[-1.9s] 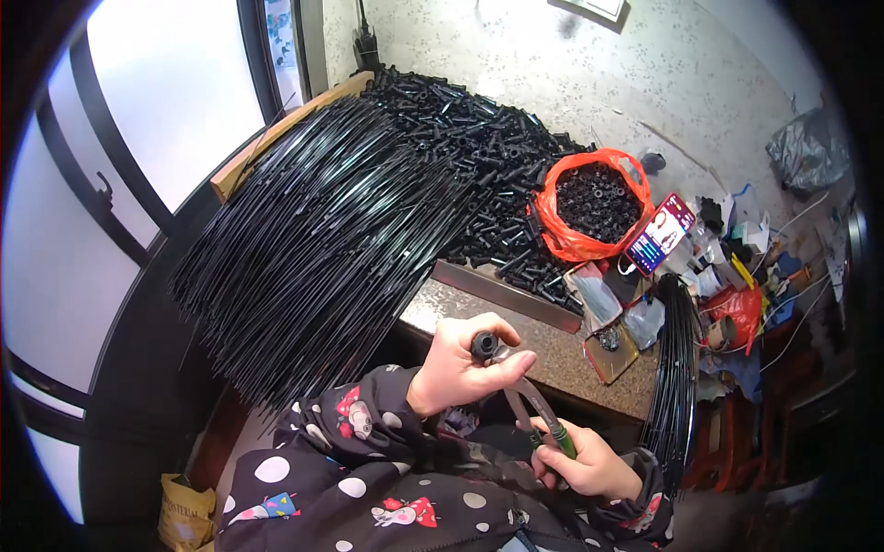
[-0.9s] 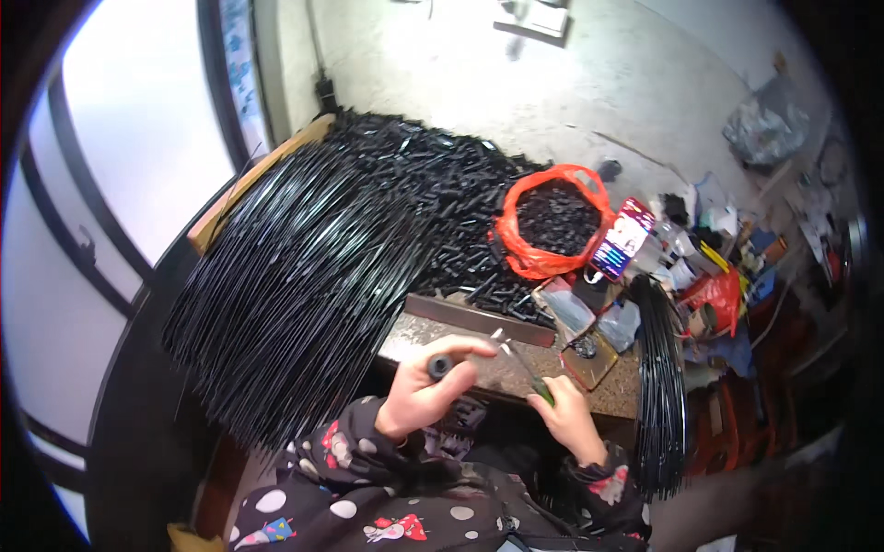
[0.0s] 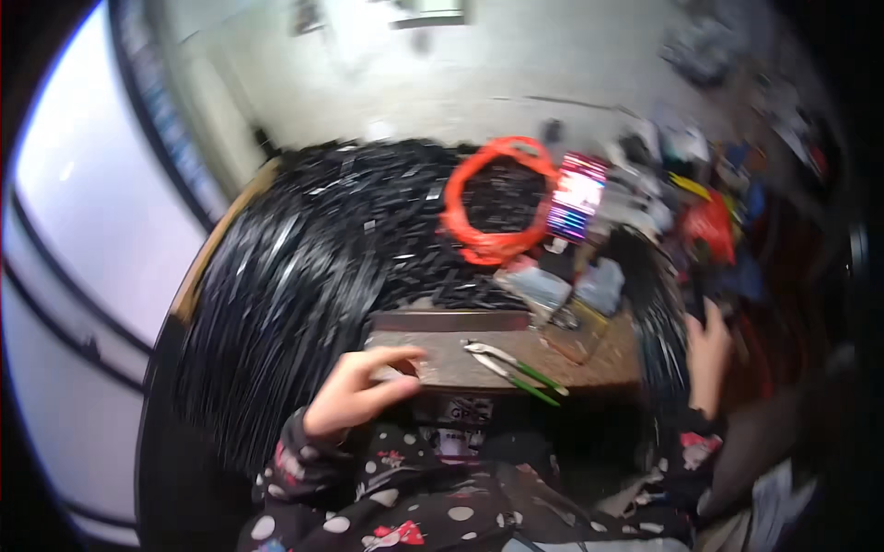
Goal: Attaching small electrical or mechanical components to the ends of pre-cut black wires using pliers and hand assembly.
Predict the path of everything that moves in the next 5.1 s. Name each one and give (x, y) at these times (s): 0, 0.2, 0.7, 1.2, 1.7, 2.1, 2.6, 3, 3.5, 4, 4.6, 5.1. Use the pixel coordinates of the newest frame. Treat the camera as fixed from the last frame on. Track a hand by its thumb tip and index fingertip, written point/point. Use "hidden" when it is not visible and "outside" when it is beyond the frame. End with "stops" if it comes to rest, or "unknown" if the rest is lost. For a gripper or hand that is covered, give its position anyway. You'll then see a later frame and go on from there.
assembled black umbrella rib frame: (695, 301) (709, 333) hidden hidden hidden hidden hidden hidden hidden hidden hidden hidden
bundle of thin black ribs: hidden hidden hidden (280, 316) (262, 306) (277, 163) (436, 194) (457, 256) (469, 276) (465, 261) (476, 265) (477, 257)
single thin black rib: hidden hidden hidden hidden hidden hidden hidden hidden hidden (281, 326) (255, 309) (255, 263)
left hand: (413, 388)/(419, 356) (396, 416)/(394, 390) (304, 351)/(280, 343) (283, 346)/(279, 339) (264, 315)/(252, 324) (287, 175)/(284, 188) (445, 212)/(447, 215) (450, 254)/(469, 242) (385, 359)/(384, 353) (278, 347)/(272, 350) (242, 328)/(238, 331) (265, 281)/(273, 279)
right hand: (693, 317)/(706, 300) (714, 344)/(723, 329) (684, 343)/(691, 335) (505, 388)/(495, 368) (538, 377)/(529, 367) (539, 375)/(530, 364) (546, 380)/(537, 368) (458, 395)/(466, 348) (489, 382)/(487, 375) (499, 369)/(490, 363) (503, 380)/(496, 371) (498, 360)/(496, 357)

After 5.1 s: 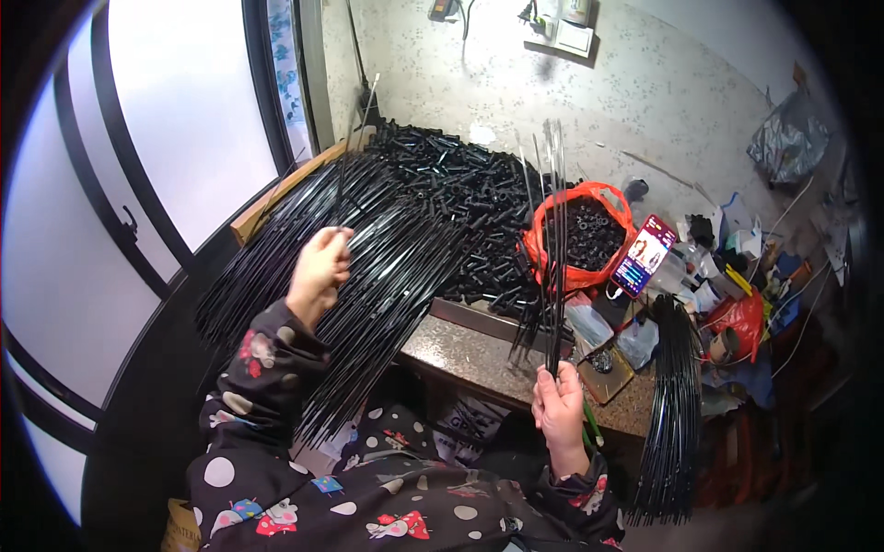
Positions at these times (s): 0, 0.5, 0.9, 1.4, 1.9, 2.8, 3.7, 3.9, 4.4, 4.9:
bundle of thin black ribs: (552, 276) (507, 270) (463, 231) (529, 369) (497, 363) (497, 351) (507, 331) (505, 338) (506, 323) hidden
short silver tie wire: hidden hidden hidden hidden hidden hidden hidden hidden (565, 309) (554, 356)
left hand: (344, 234)/(351, 234) (522, 269)/(533, 266) (484, 243)/(491, 225) (526, 398)/(541, 389) (489, 405)/(507, 378) (495, 412)/(514, 402) (504, 395)/(524, 382) (501, 397)/(524, 386) (516, 369)/(529, 356) unknown
right hand: (543, 372)/(539, 370) (496, 408)/(504, 386) (545, 452)/(538, 446) (570, 346)/(515, 352) (619, 314)/(548, 303) (530, 343)/(512, 340) (505, 388)/(492, 329) (557, 309)/(557, 306) (574, 317)/(570, 312) (568, 379)/(561, 358)

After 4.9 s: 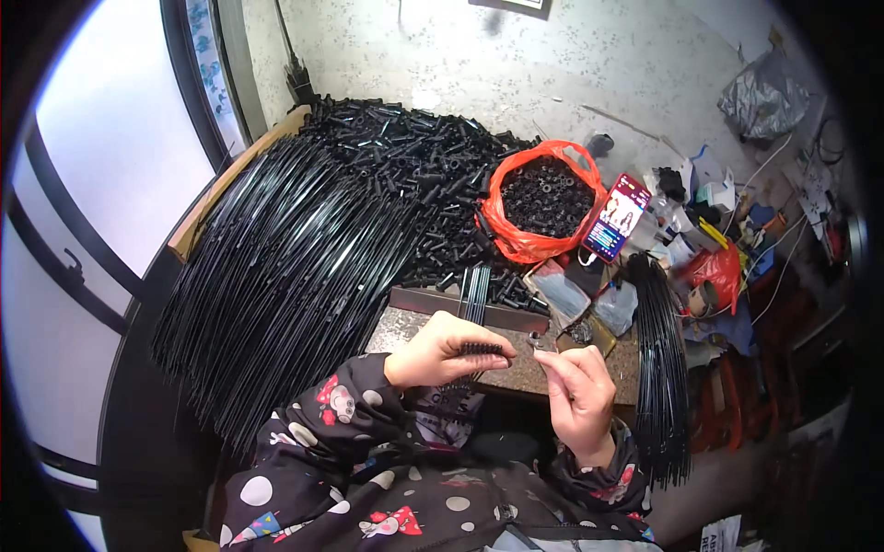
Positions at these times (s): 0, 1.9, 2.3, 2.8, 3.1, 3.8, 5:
short silver tie wire: (536, 351) hidden hidden (454, 433) (447, 476) (451, 464) (481, 473)
short silver tie wire: hidden hidden (513, 291) (481, 304) (476, 303) (489, 306) (484, 307)
right hand: (553, 373)/(544, 354) (555, 292)/(558, 290) (523, 298)/(517, 291) (496, 311)/(492, 307) (491, 310)/(487, 304) (510, 317)/(501, 310) (505, 312)/(499, 306)

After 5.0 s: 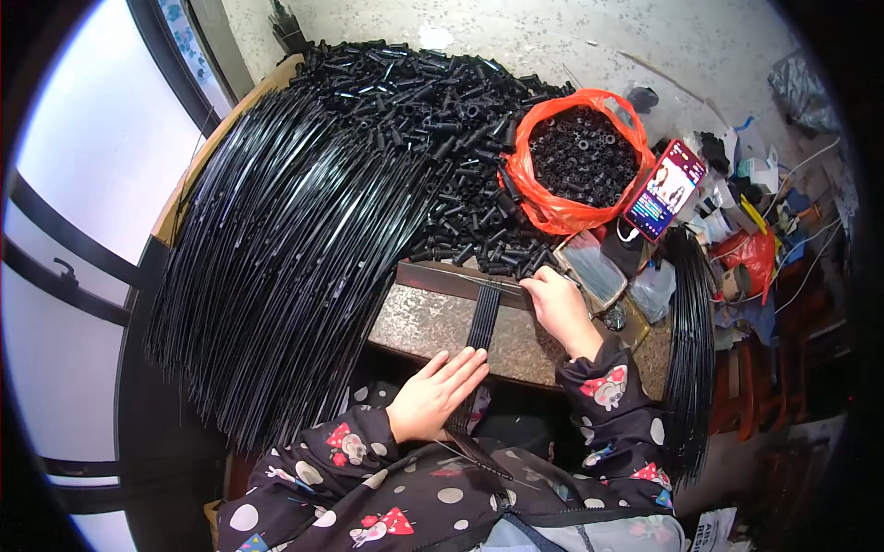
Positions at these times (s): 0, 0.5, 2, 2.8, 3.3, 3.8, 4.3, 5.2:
bundle of thin black ribs: (471, 366) (471, 364) (553, 486) (559, 382) (489, 392) (496, 417) (479, 436) (470, 451)
short silver tie wire: (495, 472) (510, 474) hidden hidden hidden hidden (526, 352) (503, 382)
black plastic tubular runner: hidden hidden hidden hidden hidden hidden (450, 225) (465, 344)
left hand: (456, 433)/(484, 366) (453, 430)/(485, 366) (487, 424)/(510, 394) (557, 452)/(579, 442) (524, 352)/(536, 341) (502, 222)/(516, 206) (449, 229)/(444, 222) (478, 327)/(484, 326)
right hand: (532, 291)/(525, 283) (524, 287)/(517, 281) outside (727, 336)/(703, 314) (493, 377)/(474, 369) (521, 361)/(508, 356) (516, 356)/(506, 353) (498, 388)/(496, 379)

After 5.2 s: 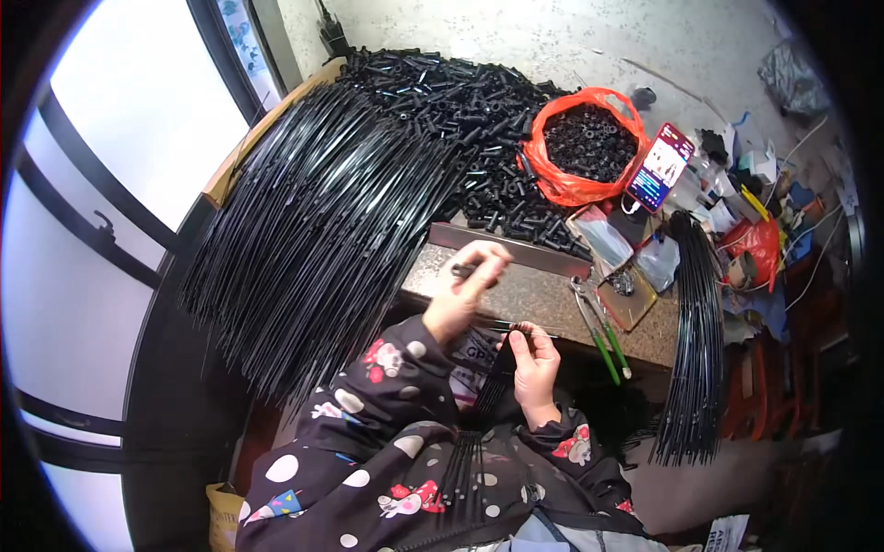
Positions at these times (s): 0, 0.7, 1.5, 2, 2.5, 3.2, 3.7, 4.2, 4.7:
bundle of thin black ribs: (490, 397) (477, 407) (480, 401) (478, 405) (476, 403) (477, 413) stops
short silver tie wire: (522, 328) (509, 333) (510, 329) (505, 329) (484, 331) (499, 338) (517, 337) stops
black plastic tubular runner: (489, 280) (486, 319) (488, 317) (489, 320) (483, 324) (481, 338) (494, 336) (491, 334) (490, 343)
black plastic notched cap: (463, 270) (442, 316) (441, 314) (451, 334) (442, 328) (428, 281) (496, 289) (500, 293) (489, 304)
left hand: (500, 264)/(505, 266) (476, 332)/(485, 316) (477, 330)/(484, 313) (486, 342)/(483, 317) (478, 341)/(481, 328) (476, 301)/(500, 290) (497, 312)/(511, 292) (498, 317)/(504, 296) (494, 321)/(491, 313)
right hand: (518, 333)/(515, 327) (502, 339)/(510, 330) (498, 337)/(505, 328) (497, 336)/(503, 327) (490, 342)/(483, 338) (486, 354)/(480, 352) (498, 351)/(495, 349) (498, 348)/(494, 343) (493, 357)/(489, 351)

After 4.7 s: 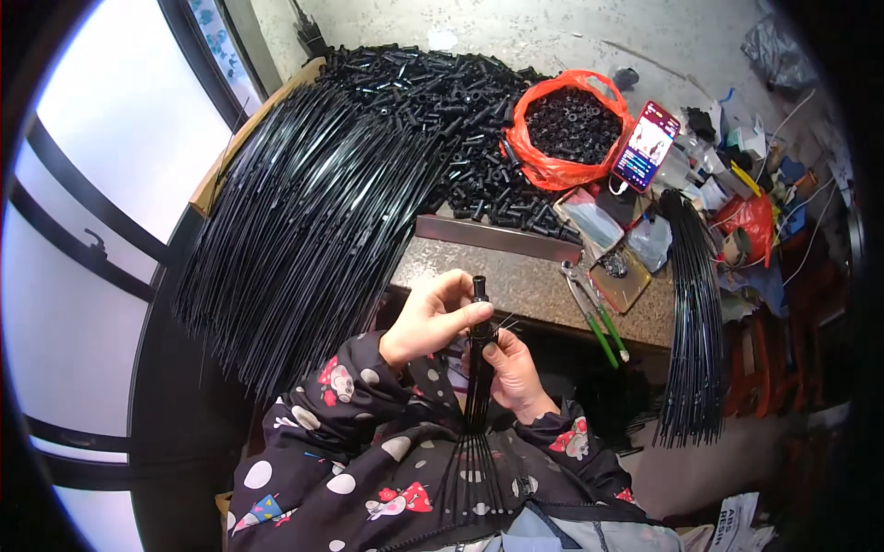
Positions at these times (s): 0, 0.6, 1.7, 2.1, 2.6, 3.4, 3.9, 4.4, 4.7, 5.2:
green-handled pliers: (594, 313) (594, 313) (594, 313) (594, 313) (594, 313) (589, 305) (561, 319) (532, 351) (536, 337) (540, 316)
bundle of thin black ribs: (477, 407) (471, 405) (473, 372) (478, 375) (470, 354) (442, 312) (449, 258) (444, 263) (456, 270) (446, 260)
black plastic tubular runner: (482, 333) (501, 335) hidden hidden hidden hidden hidden hidden hidden hidden
black plastic notched cap: (479, 293) (510, 306) (493, 316) (493, 290) (483, 287) (443, 274) (466, 210) (460, 217) (477, 234) (469, 223)
left hand: (485, 310)/(482, 301) (491, 355)/(496, 325) (487, 357)/(492, 326) (487, 372)/(500, 316) (500, 331)/(496, 323) (500, 316)/(493, 301) (503, 331)/(468, 196) (498, 346)/(485, 204) (510, 333)/(494, 234) (507, 341)/(497, 239)
right hand: (487, 346)/(483, 341) (508, 350)/(494, 339) (483, 356)/(492, 341) (481, 347)/(500, 332) (490, 326)/(511, 318) (584, 342)/(599, 326) (568, 381)/(579, 369) (573, 394)/(545, 400) (544, 382)/(556, 340) (557, 367)/(567, 325)

